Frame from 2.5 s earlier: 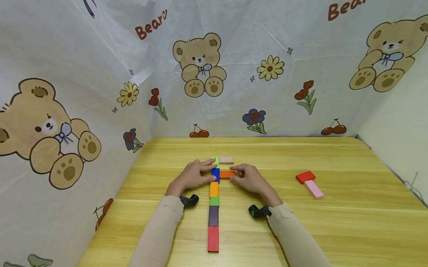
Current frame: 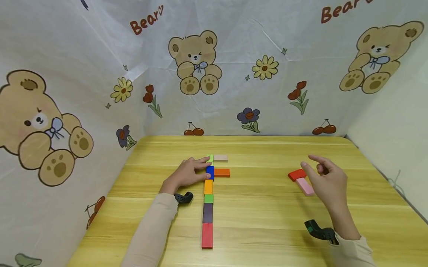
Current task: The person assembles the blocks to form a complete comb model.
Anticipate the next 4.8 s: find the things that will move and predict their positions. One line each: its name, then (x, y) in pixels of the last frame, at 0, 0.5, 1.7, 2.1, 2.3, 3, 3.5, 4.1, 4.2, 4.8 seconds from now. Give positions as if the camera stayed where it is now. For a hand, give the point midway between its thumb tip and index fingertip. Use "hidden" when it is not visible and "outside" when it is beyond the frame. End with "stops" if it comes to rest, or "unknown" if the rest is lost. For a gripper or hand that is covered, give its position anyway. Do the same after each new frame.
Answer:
pink rectangular block: (305, 185) (305, 185) (305, 185) (306, 186) (306, 186) (307, 186) (307, 185) (305, 178) (302, 176) (282, 169)
right hand: (308, 162) (316, 175) (312, 188) (311, 192) (312, 193) (313, 193) (316, 191) (313, 185) (311, 182) (289, 174)

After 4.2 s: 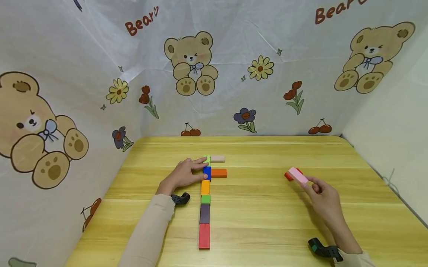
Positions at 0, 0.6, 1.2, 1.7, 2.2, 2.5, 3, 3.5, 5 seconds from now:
pink rectangular block: (298, 176) (277, 169) (254, 167) (235, 167) (223, 175) (220, 180) (219, 184) stops
right hand: (307, 182) (285, 174) (262, 171) (244, 170) (231, 177) (228, 183) (226, 185) (225, 187) (235, 178)

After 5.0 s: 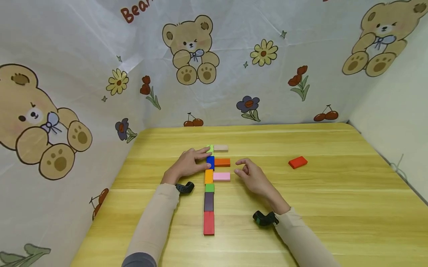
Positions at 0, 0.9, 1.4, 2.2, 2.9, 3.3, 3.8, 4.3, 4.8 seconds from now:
red rectangular block: (298, 162) (298, 162) (298, 162) (298, 162) (299, 161) (298, 162) (297, 162) (299, 158) (289, 151)
right hand: (238, 168) (289, 146) (307, 150) (306, 158) (306, 159) (306, 160) (306, 161) (308, 159) (298, 153)

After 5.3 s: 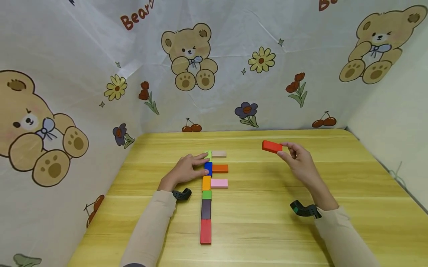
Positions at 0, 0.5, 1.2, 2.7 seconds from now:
red rectangular block: (272, 147) (248, 160) (223, 188) (221, 196)
right hand: (281, 149) (257, 162) (232, 188) (229, 197)

